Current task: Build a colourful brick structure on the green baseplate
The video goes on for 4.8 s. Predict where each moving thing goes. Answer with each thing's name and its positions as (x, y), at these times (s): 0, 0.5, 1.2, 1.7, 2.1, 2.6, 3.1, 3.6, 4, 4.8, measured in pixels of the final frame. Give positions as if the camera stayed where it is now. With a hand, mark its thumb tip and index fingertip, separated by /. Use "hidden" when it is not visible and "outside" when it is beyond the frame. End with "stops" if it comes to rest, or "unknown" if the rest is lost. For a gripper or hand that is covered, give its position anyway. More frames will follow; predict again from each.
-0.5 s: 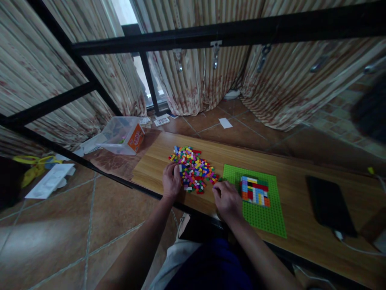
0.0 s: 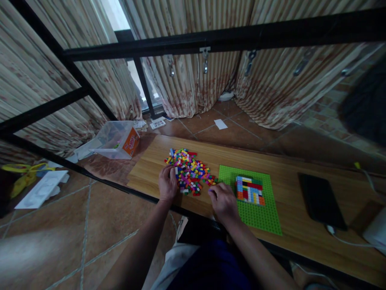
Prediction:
green baseplate with brick structure: (249, 197) (249, 197) (249, 197) (249, 197) (249, 197) (249, 197) (249, 197) (247, 194) (251, 199) (248, 188)
small lilac brick: hidden (218, 191) (239, 207) (248, 196) (246, 196) (251, 197) hidden hidden hidden hidden
right hand: (211, 191)/(209, 193) (218, 194)/(216, 192) (241, 211)/(239, 205) (249, 199)/(245, 198) (246, 198)/(242, 197) (250, 199)/(250, 193) (247, 192)/(258, 183) (254, 193)/(258, 176) (252, 203)/(249, 180) (243, 183)/(262, 177)

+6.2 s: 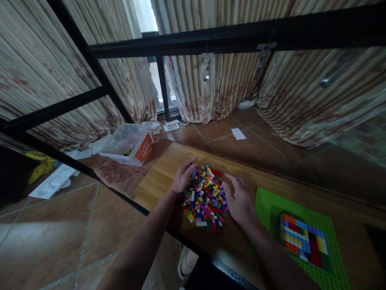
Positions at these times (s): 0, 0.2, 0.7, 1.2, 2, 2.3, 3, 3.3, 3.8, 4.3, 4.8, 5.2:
small lime green brick: hidden hidden hidden hidden (221, 195) (218, 200) (253, 243) (299, 270) (313, 284) (312, 254) (302, 249) (307, 251)
left hand: (195, 167)/(198, 159) (197, 176)/(200, 162) (200, 176)/(208, 168) (203, 176)/(208, 172) (222, 198)/(221, 194) (222, 202)/(216, 201) (256, 242)/(249, 232) (296, 266)/(288, 257) (315, 282)/(315, 289) (293, 251)/(285, 242) (294, 242)/(283, 228) (296, 242)/(278, 223)
right hand: (225, 183)/(224, 175) (214, 169)/(211, 163) (215, 175)/(209, 177) (223, 179)/(217, 180) (221, 200)/(218, 191) (218, 203)/(217, 199) (253, 252)/(250, 243) (298, 280)/(299, 270) outside/(307, 275) (321, 264)/(311, 252) (313, 258)/(304, 247) (329, 260)/(327, 246)

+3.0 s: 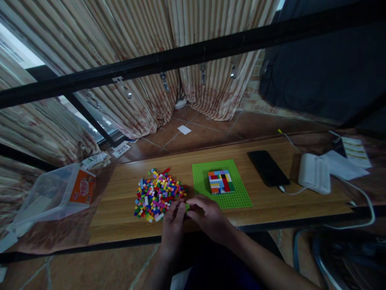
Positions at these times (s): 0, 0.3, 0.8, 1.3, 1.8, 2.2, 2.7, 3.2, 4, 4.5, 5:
small lime green brick: (188, 206) (216, 203) (223, 206) (221, 189) (220, 190) (222, 189) (221, 190) (221, 191) hidden hidden hidden
left hand: (185, 204)/(186, 202) (211, 202)/(211, 200) (222, 204)/(225, 208) (212, 195)/(211, 193) (214, 189)/(210, 184) (216, 188)/(208, 183) (217, 188)/(209, 184) (209, 192)/(206, 187) (174, 227)/(177, 222) (162, 228)/(165, 222) (143, 216)/(143, 208)
right hand: (188, 213)/(183, 208) (216, 209)/(215, 204) (226, 209)/(218, 203) (225, 191)/(221, 188) (224, 191)/(220, 188) (228, 187)/(228, 179) (225, 186)/(226, 177) (238, 179)/(237, 173) (201, 178)/(204, 169) (203, 181)/(206, 172) (203, 182)/(206, 176)

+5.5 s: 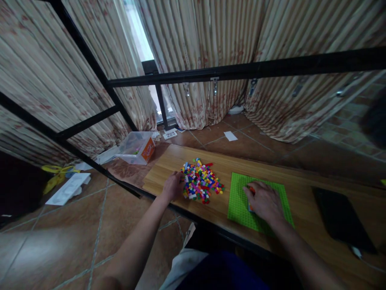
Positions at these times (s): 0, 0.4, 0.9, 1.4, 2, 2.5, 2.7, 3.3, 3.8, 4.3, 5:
long white brick: hidden hidden hidden (235, 203) (239, 206) (252, 211) (260, 215) (275, 204) (264, 186) (254, 186) (254, 186)
left hand: (184, 183)/(185, 179) (186, 181)/(187, 177) (188, 177)/(189, 173) (240, 202)/(237, 202) (243, 209)/(237, 208) (204, 189)/(204, 187) (192, 180)/(193, 178) (198, 174)/(199, 172) (245, 199)/(246, 188) (251, 196)/(248, 179) (253, 200)/(249, 180)
right hand: (246, 188)/(248, 187) (246, 188)/(248, 189) (285, 180)/(274, 180) (243, 206)/(239, 197) (243, 208)/(240, 204) (258, 215)/(255, 208) (261, 219)/(259, 210) (281, 205)/(275, 204) (269, 187)/(266, 187) (259, 185)/(255, 186) (258, 184)/(253, 186)

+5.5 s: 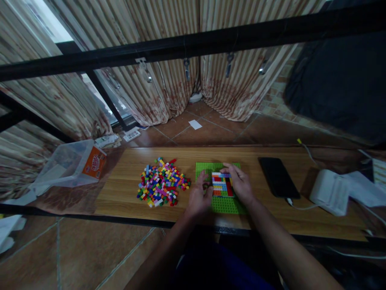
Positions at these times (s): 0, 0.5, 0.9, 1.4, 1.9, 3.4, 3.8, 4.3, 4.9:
long red brick: (173, 161) (173, 161) (173, 158) (207, 183) (200, 188) (195, 201) (194, 198) (184, 205) (191, 201)
small white brick: hidden hidden hidden hidden hidden hidden (221, 223) (193, 188) (194, 181)
left hand: (212, 188)/(206, 171) (171, 163)/(172, 158) (174, 159)/(174, 160) (210, 175)/(209, 183) (203, 186)/(202, 188) (196, 204)/(197, 202) (191, 200)/(195, 197) (180, 206)/(182, 202) (186, 204)/(188, 198)

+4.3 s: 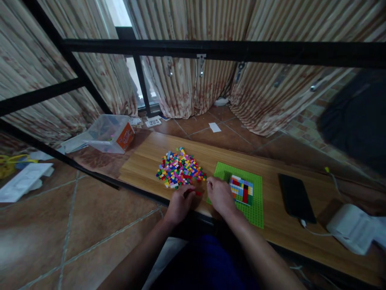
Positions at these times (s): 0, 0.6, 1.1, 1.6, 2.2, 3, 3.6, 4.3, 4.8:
long red brick: (197, 193) (205, 190) (235, 192) (239, 180) stops
left hand: (195, 193)/(197, 190) (202, 191)/(203, 188) (228, 188)/(228, 191) (228, 175)/(232, 174) (233, 175)/(236, 177) (232, 174)/(235, 176) (236, 175)/(234, 176) (235, 175)/(235, 176) unknown
right hand: (210, 184)/(205, 184) (206, 193)/(202, 188) (242, 195)/(238, 193) (246, 182)/(242, 180) (244, 179)/(241, 179) (243, 180)/(241, 180) (242, 178)/(240, 179) (243, 178)/(241, 179) (248, 176)/(245, 179)

